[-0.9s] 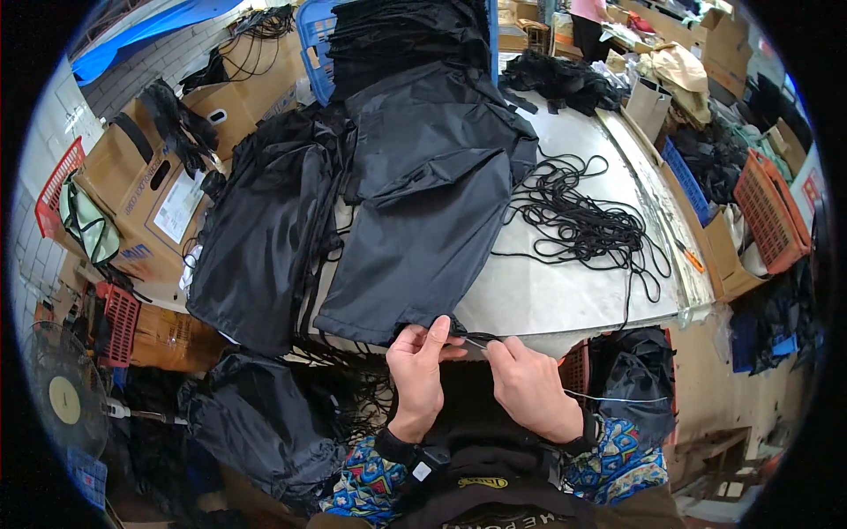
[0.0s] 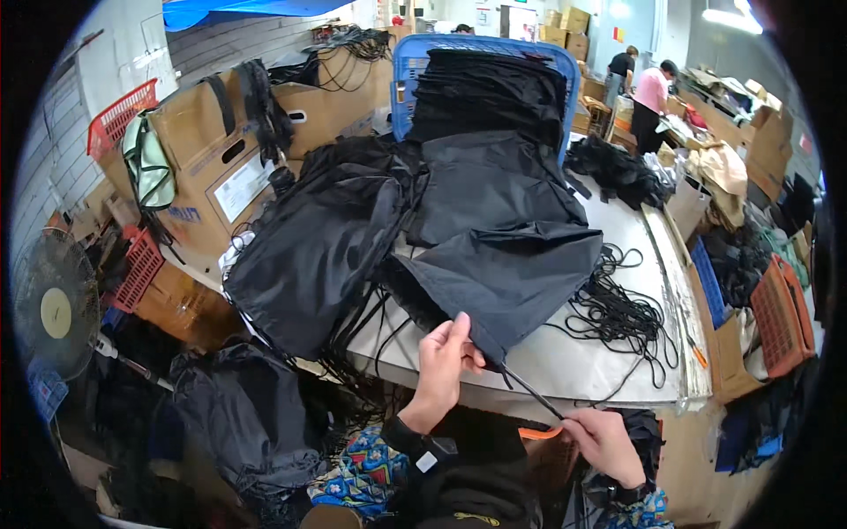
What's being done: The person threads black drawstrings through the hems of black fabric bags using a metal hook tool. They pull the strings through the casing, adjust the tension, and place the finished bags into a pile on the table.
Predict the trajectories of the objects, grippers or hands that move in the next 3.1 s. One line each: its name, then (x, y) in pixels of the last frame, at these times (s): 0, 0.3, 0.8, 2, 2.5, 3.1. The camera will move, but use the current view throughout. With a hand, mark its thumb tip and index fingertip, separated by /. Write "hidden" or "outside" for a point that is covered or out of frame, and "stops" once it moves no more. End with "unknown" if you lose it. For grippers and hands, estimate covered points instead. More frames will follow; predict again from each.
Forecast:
black fabric bag: (500, 280) (543, 299) (611, 285) (535, 314) (537, 312) (551, 317)
metal wire hook tool: hidden hidden hidden (594, 397) (596, 404) (594, 476)
black drawstring: (532, 393) (547, 398) (702, 303) (436, 272) (439, 269) (455, 276)
left hand: (472, 322)/(480, 343) (538, 382)/(533, 396) (531, 373)/(540, 360) (489, 415)/(483, 417) (496, 408)/(490, 413) (511, 389)/(504, 403)
right hand: (570, 419)/(569, 411) (553, 409)/(552, 408) (699, 330)/(696, 298) (547, 358)/(547, 352) (547, 354)/(548, 347) (546, 428)/(552, 421)

